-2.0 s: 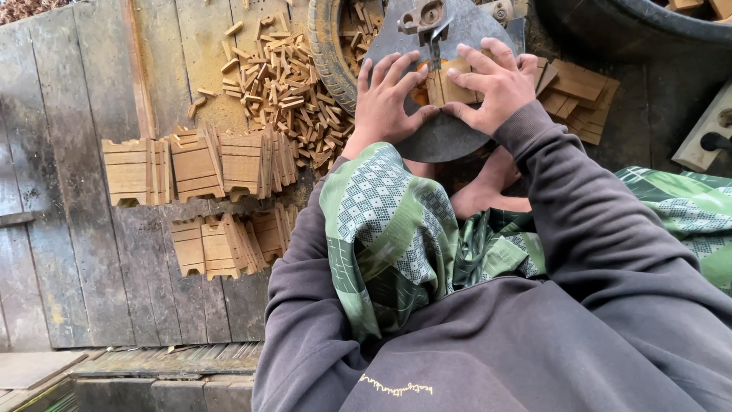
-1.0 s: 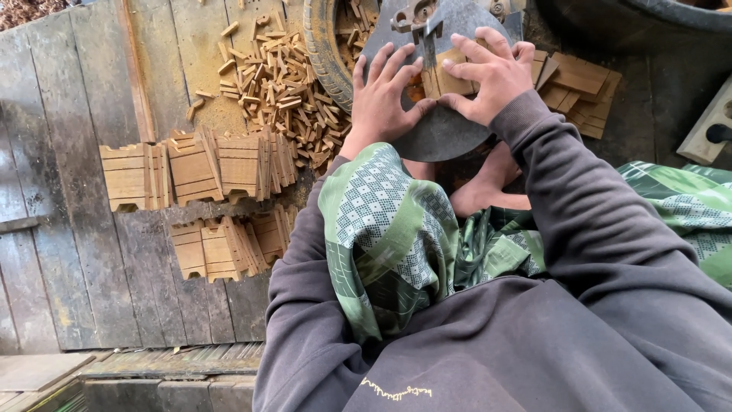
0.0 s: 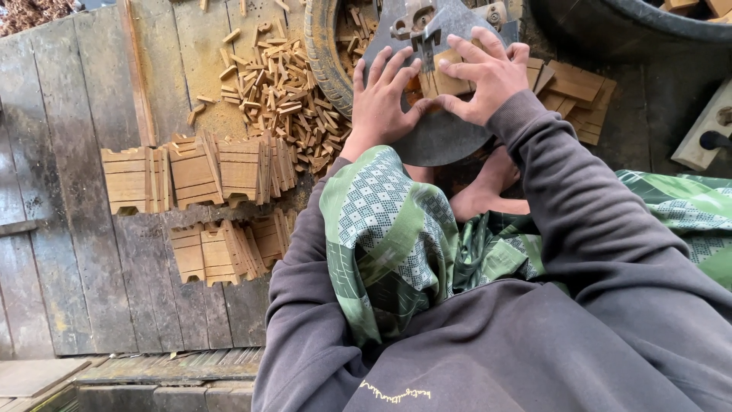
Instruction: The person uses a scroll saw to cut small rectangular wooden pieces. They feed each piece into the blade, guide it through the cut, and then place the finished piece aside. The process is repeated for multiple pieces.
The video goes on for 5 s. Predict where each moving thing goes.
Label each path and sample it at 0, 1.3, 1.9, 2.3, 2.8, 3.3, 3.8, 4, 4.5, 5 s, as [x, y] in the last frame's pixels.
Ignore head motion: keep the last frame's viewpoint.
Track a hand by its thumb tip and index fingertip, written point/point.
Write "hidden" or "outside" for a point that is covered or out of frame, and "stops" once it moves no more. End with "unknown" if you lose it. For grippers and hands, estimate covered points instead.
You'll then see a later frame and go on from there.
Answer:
small rectangular wooden piece with dark lines: [445, 73] [430, 63] [432, 52] [476, 49] [455, 119] [425, 129] [429, 121] stops
left hand: [430, 101]/[420, 63] [419, 92]/[406, 68] [417, 82]/[415, 64] [361, 90]/[358, 75] [421, 129]/[413, 105] [418, 128]/[420, 103] [415, 117]/[416, 100] [416, 115]/[416, 99] [413, 113]/[417, 97] [410, 112]/[416, 101]
right hand: [438, 100]/[442, 74] [438, 74]/[435, 58] [437, 60]/[440, 47] [498, 61]/[475, 56] [443, 147]/[461, 116] [417, 156]/[431, 118] [412, 148]/[431, 115] [413, 146]/[432, 115] stops

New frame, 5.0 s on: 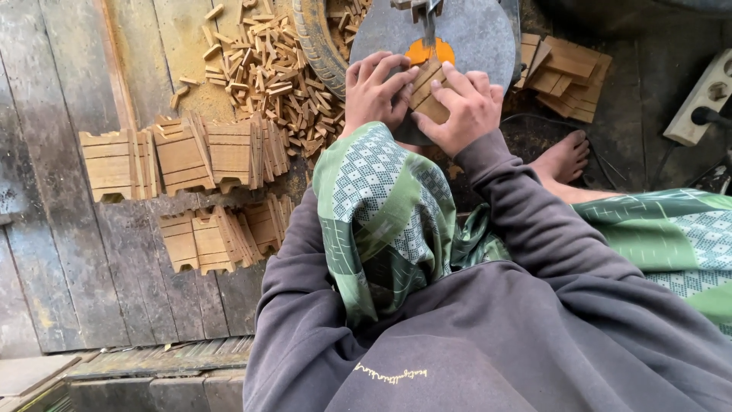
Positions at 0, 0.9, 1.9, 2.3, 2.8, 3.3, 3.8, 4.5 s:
small rectangular wooden piece with dark lines: [432, 92] [435, 88] [448, 81] [452, 76] [454, 69] [452, 67] [452, 63] [450, 60]
left hand: [410, 86]/[417, 75] [414, 84]/[419, 71] [423, 104]/[422, 76] [434, 110]/[425, 60] [437, 102]/[425, 52] [437, 101]/[426, 50] [436, 98]/[424, 49] [436, 94]/[423, 46]
right hand: [413, 117]/[433, 87] [420, 117]/[437, 88] [443, 111]/[444, 81] [453, 103]/[447, 76] [445, 97]/[447, 70] [444, 94]/[446, 68] [444, 92]/[445, 64] [444, 89]/[445, 60]

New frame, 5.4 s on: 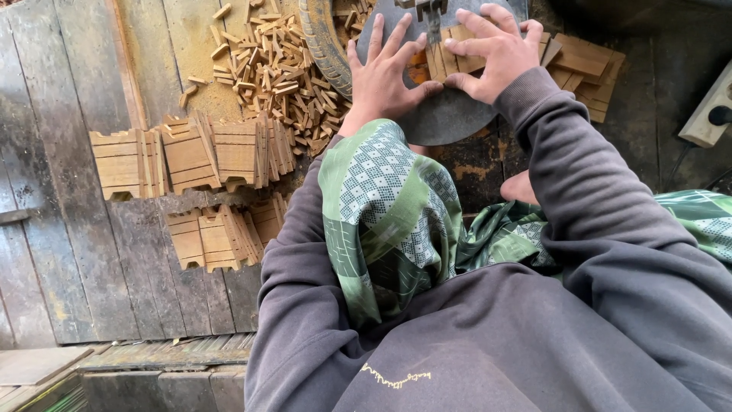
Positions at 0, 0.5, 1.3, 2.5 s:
small rectangular wooden piece with dark lines: [455, 53] [455, 50] [452, 44] [443, 37]
left hand: [441, 87]/[426, 37] [439, 83]/[426, 34] [437, 78]/[424, 30] [425, 67]/[415, 37]
right hand: [448, 81]/[448, 53] [447, 79]/[447, 50] [445, 73]/[444, 46] [445, 55]/[441, 30]

